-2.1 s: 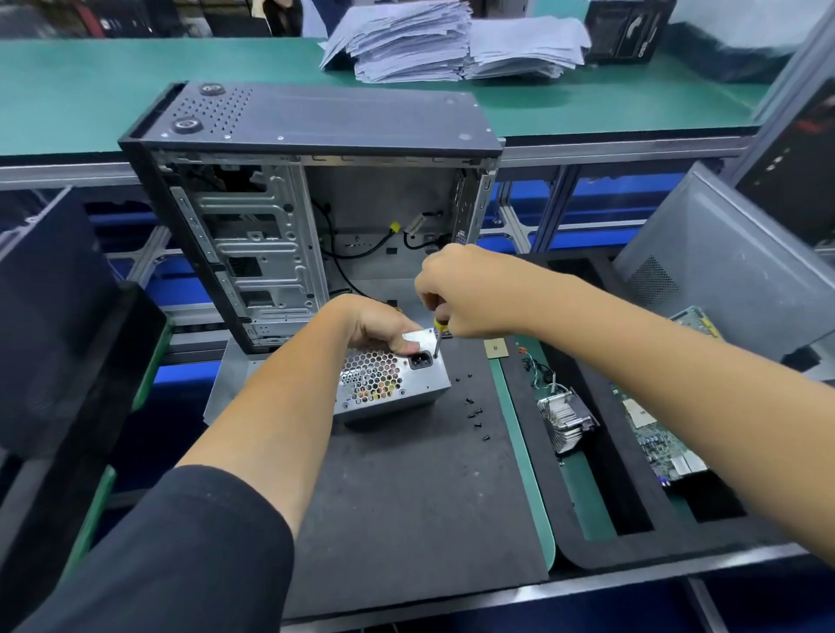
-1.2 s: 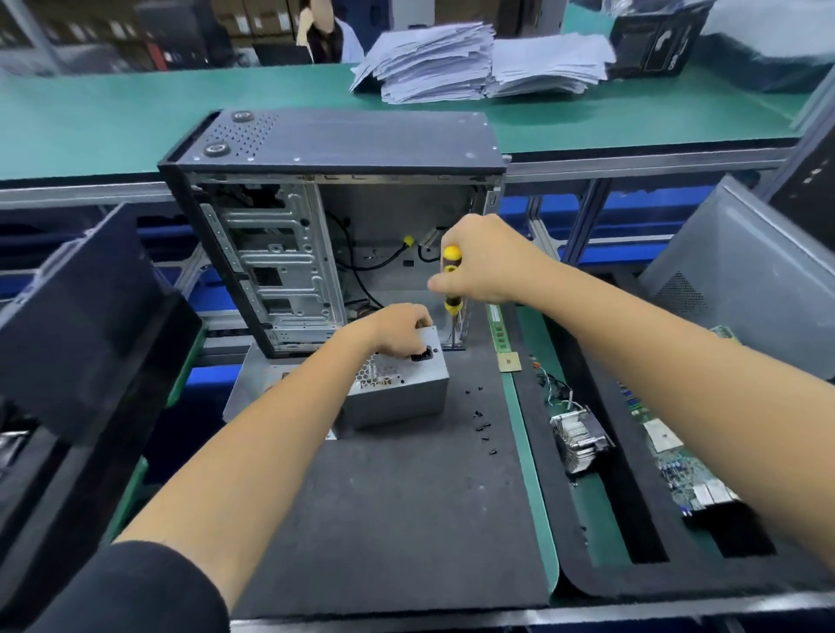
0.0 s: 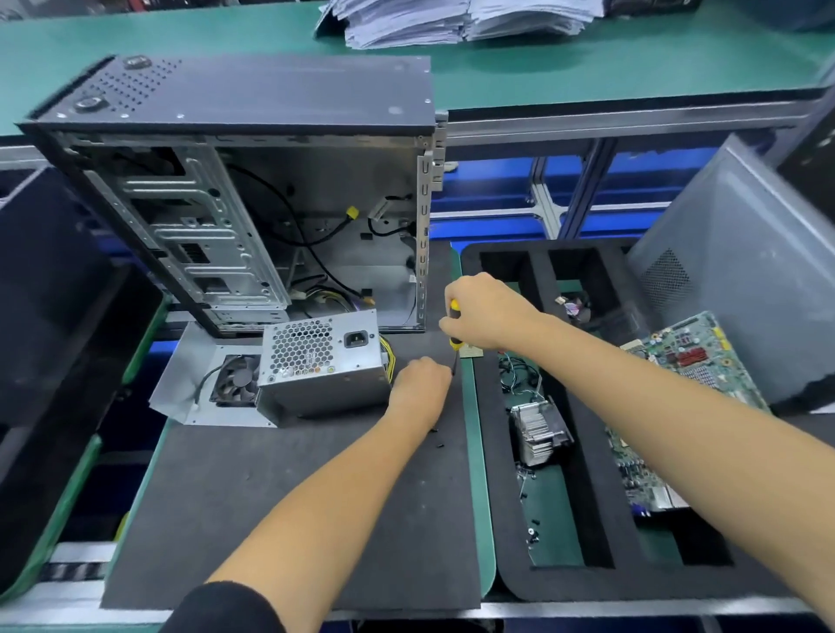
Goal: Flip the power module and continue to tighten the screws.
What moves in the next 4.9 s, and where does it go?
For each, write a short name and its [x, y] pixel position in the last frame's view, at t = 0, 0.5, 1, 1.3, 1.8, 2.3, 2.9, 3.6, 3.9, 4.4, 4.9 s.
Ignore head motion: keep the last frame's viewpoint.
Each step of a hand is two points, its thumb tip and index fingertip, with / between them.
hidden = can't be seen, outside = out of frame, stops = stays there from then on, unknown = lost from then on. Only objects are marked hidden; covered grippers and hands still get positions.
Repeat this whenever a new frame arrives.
yellow and black screwdriver: [455, 333] [445, 282] [340, 230] [314, 252] [309, 253] [321, 258] [304, 287] [311, 288] [313, 294] [307, 302] [309, 303]
left hand: [416, 389]/[427, 376] [443, 329]/[448, 333] [357, 301]/[351, 306] [344, 311]/[334, 319] [333, 316]/[327, 321] [334, 321]/[327, 323] [341, 339]/[330, 339] [334, 335]/[331, 335] [333, 335]/[332, 334] [320, 332]/[332, 333] [320, 333]/[331, 333]
right hand: [447, 316]/[460, 317] [423, 257]/[452, 266] [311, 185]/[341, 204] [288, 213]/[316, 227] [285, 216]/[309, 227] [299, 227]/[320, 234] [275, 276]/[295, 270] [284, 279]/[301, 275] [290, 266]/[315, 269] [279, 258]/[311, 261] [267, 265]/[306, 262]

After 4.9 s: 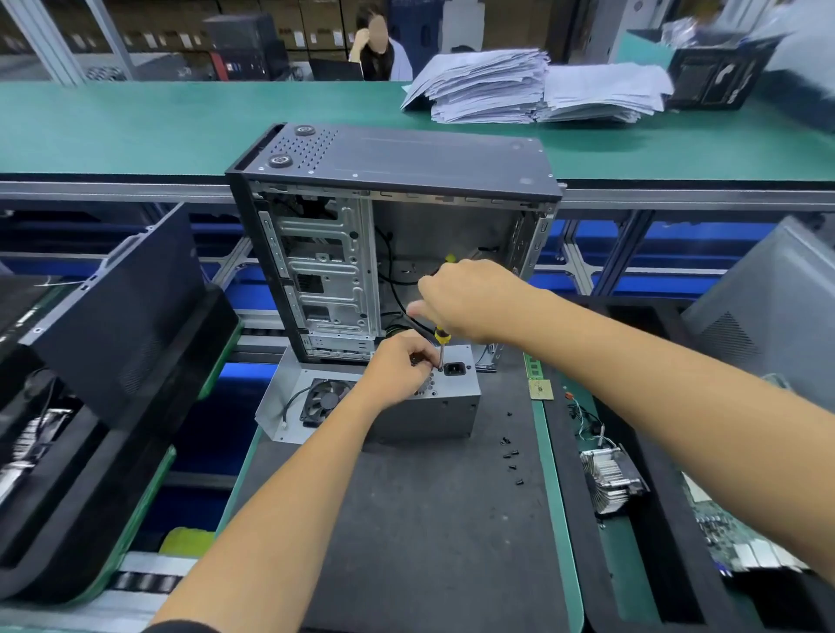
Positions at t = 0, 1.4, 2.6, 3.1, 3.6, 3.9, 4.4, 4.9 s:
left hand: [423, 363]/[439, 363] [422, 362]/[438, 363] [423, 362]/[437, 365] [423, 361]/[437, 364] [429, 364]/[440, 363] [452, 362]/[428, 361] [449, 364]/[446, 364] [446, 364]/[456, 347]
right hand: [412, 299]/[441, 298] [422, 299]/[454, 304] [431, 310]/[443, 306] [451, 312]/[455, 310] [443, 306]/[445, 304] [432, 302]/[456, 306] [463, 307]/[460, 304] [442, 318]/[450, 314]

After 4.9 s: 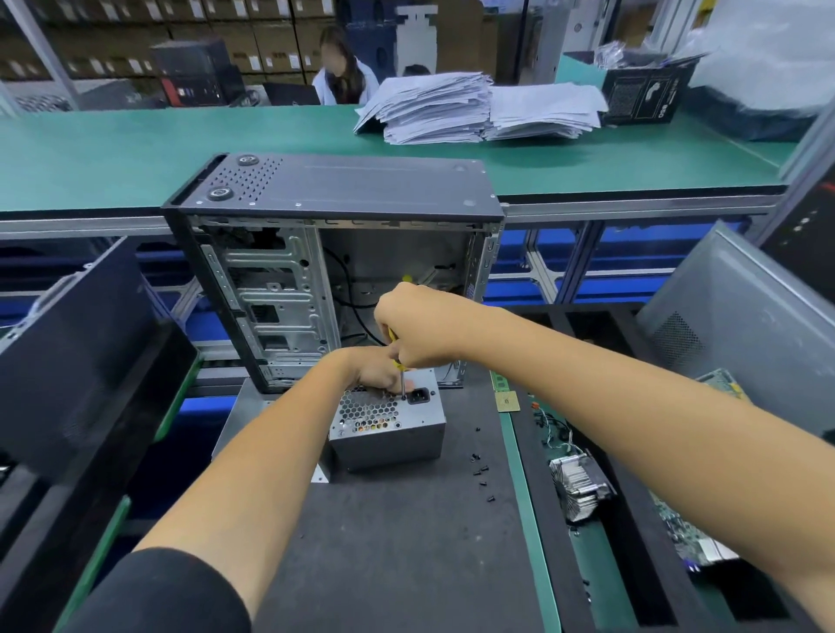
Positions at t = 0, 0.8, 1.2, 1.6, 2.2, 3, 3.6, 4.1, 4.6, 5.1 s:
silver power supply module: [389, 422] [390, 440] [399, 467] [395, 456] [390, 465] stops
yellow and black screwdriver: [398, 359] [409, 380] [408, 419] [411, 459] [384, 402] [382, 396] [419, 368] [475, 389] [480, 393] [459, 394]
black cooling fan: [281, 437] [281, 437] [281, 437] [281, 437] [286, 439] [291, 417] [355, 389] [395, 411] [438, 380] [378, 415]
left hand: [409, 385]/[418, 367] [396, 442]/[381, 424] [400, 476]/[379, 445] [398, 489]/[381, 478] [293, 415]/[306, 411] [295, 438]/[296, 381] [370, 399]/[363, 337] [387, 394]/[369, 394] [453, 383]/[430, 394] [383, 367]/[395, 368]
right hand: [397, 342]/[404, 337] [417, 427]/[424, 391] [418, 464]/[428, 428] [422, 495]/[429, 462] [386, 415]/[393, 411] [373, 408]/[391, 405] [365, 373]/[376, 361] [415, 395]/[416, 379] [421, 360]/[435, 371] [389, 381]/[399, 389]

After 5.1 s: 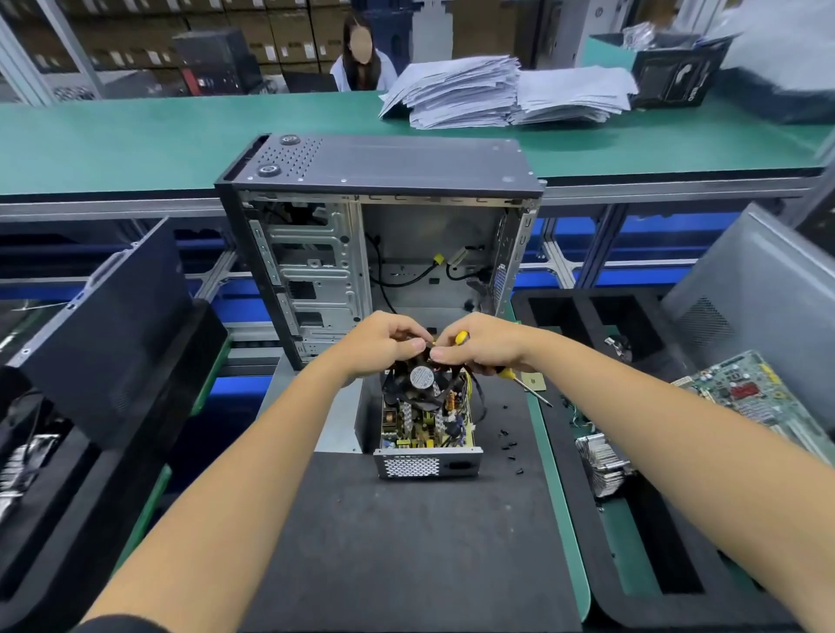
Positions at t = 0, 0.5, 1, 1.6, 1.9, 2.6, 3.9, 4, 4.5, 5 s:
silver power supply module: [428, 435] [428, 435] [428, 435] [428, 435] [426, 444] [428, 444] [417, 407] stops
yellow and black screwdriver: [496, 365] [465, 366] [447, 383] [442, 417] [446, 426] [435, 421] [428, 351] [440, 332] [499, 396] [489, 410]
black cooling fan: [423, 380] [397, 401] [396, 412] [376, 431] [381, 440] [386, 441] [397, 395] [397, 395] hidden hidden
left hand: [421, 339]/[433, 340] [418, 372]/[415, 360] [431, 402]/[430, 370] [415, 428]/[409, 421] [424, 432]/[411, 433] [413, 441]/[399, 429] [385, 376]/[390, 387] [389, 376]/[381, 380] [426, 347]/[398, 375] [409, 344]/[399, 358]
right hand: [428, 352]/[436, 361] [453, 390]/[449, 384] [429, 412]/[441, 401] [426, 449]/[445, 438] [452, 455]/[447, 442] [434, 459]/[434, 433] [416, 370]/[420, 368] [430, 345]/[439, 343] [511, 423]/[515, 419] [512, 421]/[509, 414]

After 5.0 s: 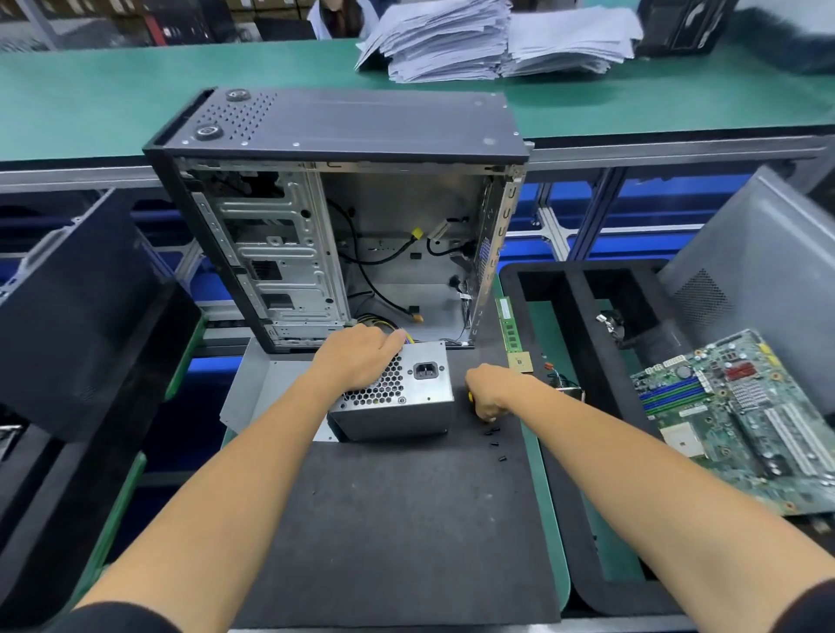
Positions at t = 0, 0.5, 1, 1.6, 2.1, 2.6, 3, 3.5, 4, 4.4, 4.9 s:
yellow and black screwdriver: [471, 395] [483, 383] [485, 388] [491, 370] [359, 330] [345, 329] [342, 338] [345, 333] [348, 334] [355, 288] [352, 301]
left hand: [384, 329]/[372, 344] [390, 325]/[377, 340] [392, 324]/[374, 343] [376, 328]/[362, 340] [344, 345]/[356, 346] [344, 370]/[354, 360] [347, 370]/[347, 361] [337, 369]/[351, 362] [345, 357]/[354, 355] [346, 348]/[347, 340] [350, 357]/[350, 349]
right hand: [495, 407]/[492, 400] [497, 390]/[499, 400] [489, 412]/[489, 395] [498, 393]/[506, 397] [358, 343]/[351, 353] [342, 350]/[338, 353] [346, 349]/[343, 354] [342, 358]/[339, 357] [339, 362]/[344, 353] [329, 250]/[354, 268] [332, 263]/[356, 281]

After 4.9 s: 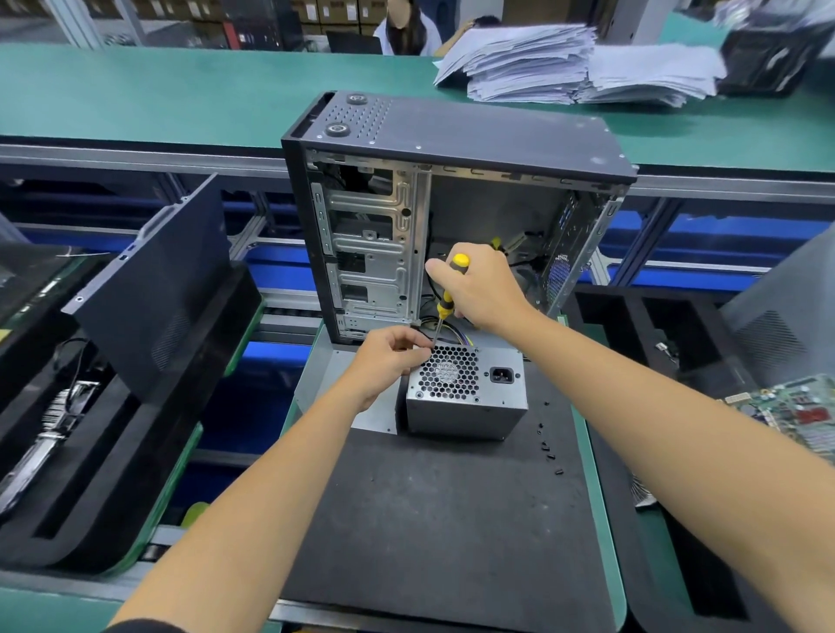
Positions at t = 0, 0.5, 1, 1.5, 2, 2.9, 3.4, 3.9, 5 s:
yellow and black screwdriver: [449, 296] [451, 289] [453, 282] [449, 288] [441, 289] [418, 297] [415, 306] stops
right hand: [435, 259]/[456, 278] [441, 248]/[462, 272] [446, 244]/[461, 263] [440, 250]/[456, 269] [428, 252]/[447, 271] [416, 280]/[409, 279] [389, 278]/[400, 278] [417, 285]/[412, 283] [412, 281]/[422, 281]

